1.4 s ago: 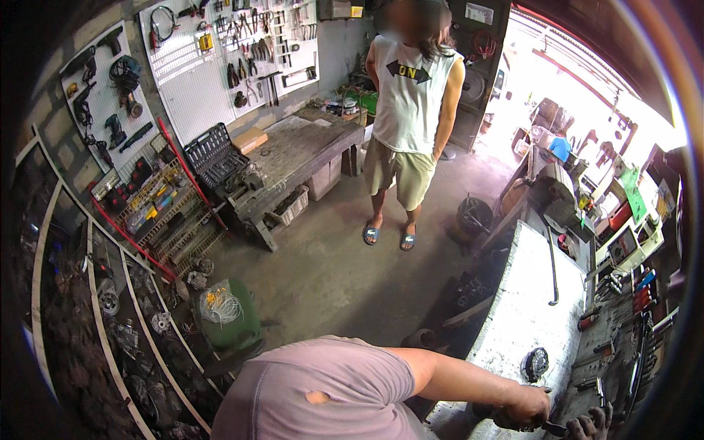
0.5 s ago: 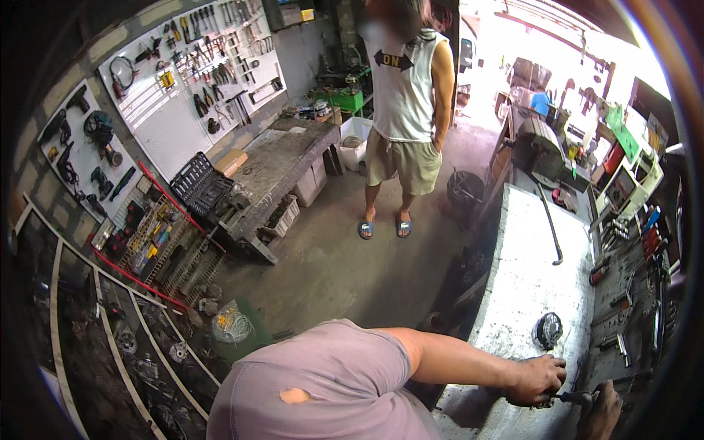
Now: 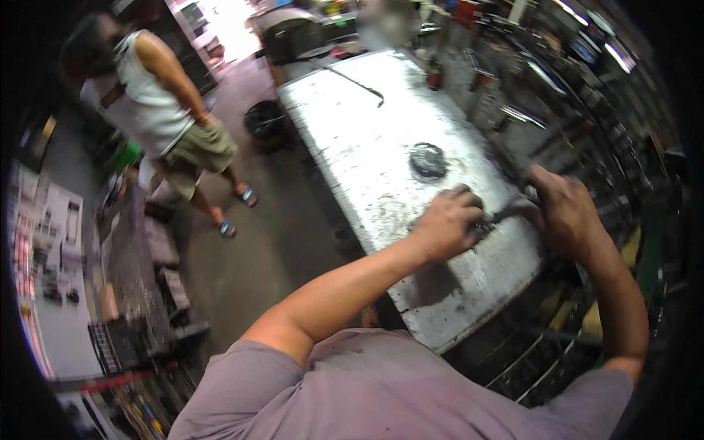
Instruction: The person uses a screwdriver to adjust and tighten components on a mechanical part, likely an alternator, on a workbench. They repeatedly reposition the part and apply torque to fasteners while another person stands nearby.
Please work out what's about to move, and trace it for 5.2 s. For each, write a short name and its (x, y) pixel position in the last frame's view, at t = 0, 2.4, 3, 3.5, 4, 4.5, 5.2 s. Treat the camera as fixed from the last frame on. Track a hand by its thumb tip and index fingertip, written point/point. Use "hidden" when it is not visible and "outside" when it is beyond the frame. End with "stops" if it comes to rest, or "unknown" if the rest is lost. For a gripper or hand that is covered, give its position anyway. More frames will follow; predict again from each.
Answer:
round black vented alternator cover: (428, 163) (458, 225) (459, 223) (455, 222) (459, 222) (454, 224) (446, 217)
screwdriver with black side handle: (514, 210) (500, 235) stops
left hand: (473, 236)/(479, 220) (424, 228)/(485, 210) (428, 242)/(484, 210) (422, 245)/(470, 201) (457, 233)/(472, 194) (464, 221)/(469, 194) (441, 218)/(442, 189)
right hand: (522, 210)/(532, 187) (464, 253)/(485, 234) (462, 259)/(475, 245) (456, 256)/(475, 241) (458, 258)/(478, 243) (454, 257)/(467, 247) (478, 162)/(465, 178)

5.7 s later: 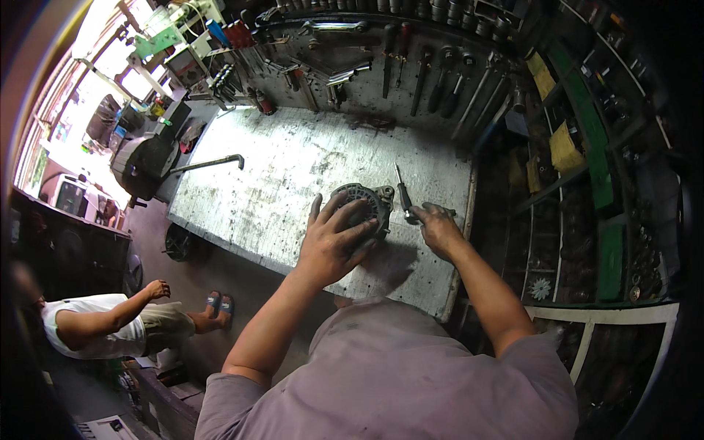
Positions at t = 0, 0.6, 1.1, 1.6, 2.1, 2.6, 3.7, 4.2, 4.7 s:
metal alternator body: (362, 219) (361, 224) (362, 227) (360, 228) (362, 235) stops
screwdriver with black side handle: (404, 198) (405, 232) (435, 209) (391, 209) (367, 177) (371, 178) (368, 182) (362, 189) (367, 183)
left hand: (371, 245)/(374, 222) (346, 233)/(332, 200) (353, 220)/(363, 192) (368, 232)/(380, 212) (379, 216)/(375, 189) (373, 208)/(368, 179) (378, 213)/(367, 179) (380, 219)/(371, 184) (366, 206)/(363, 182)
right hand: (427, 224)/(415, 208) (412, 254)/(405, 224) (452, 227)/(449, 200) (407, 213)/(397, 192) (376, 187)/(375, 164) (382, 194)/(387, 172) (381, 195)/(378, 171) (368, 200)/(363, 167) (384, 192)/(382, 171)

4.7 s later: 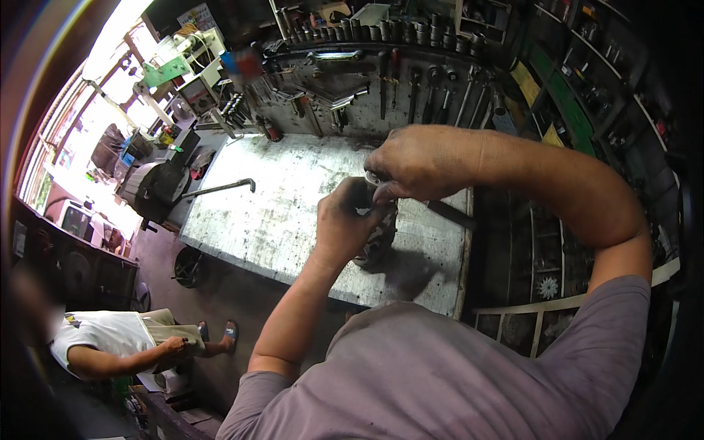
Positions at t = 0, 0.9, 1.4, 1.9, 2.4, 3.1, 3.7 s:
left hand: (374, 209)/(370, 187) (385, 224)/(384, 196) (386, 221)/(374, 181) (381, 215)/(377, 189) (386, 219)/(386, 193) (383, 225)/(383, 200) (391, 209)/(383, 195)
right hand: (389, 189)/(386, 173) (379, 189)/(363, 179) (390, 181)/(388, 168) (386, 187)/(391, 176) (377, 199)/(355, 179) (394, 182)/(362, 186) (390, 192)/(387, 170)

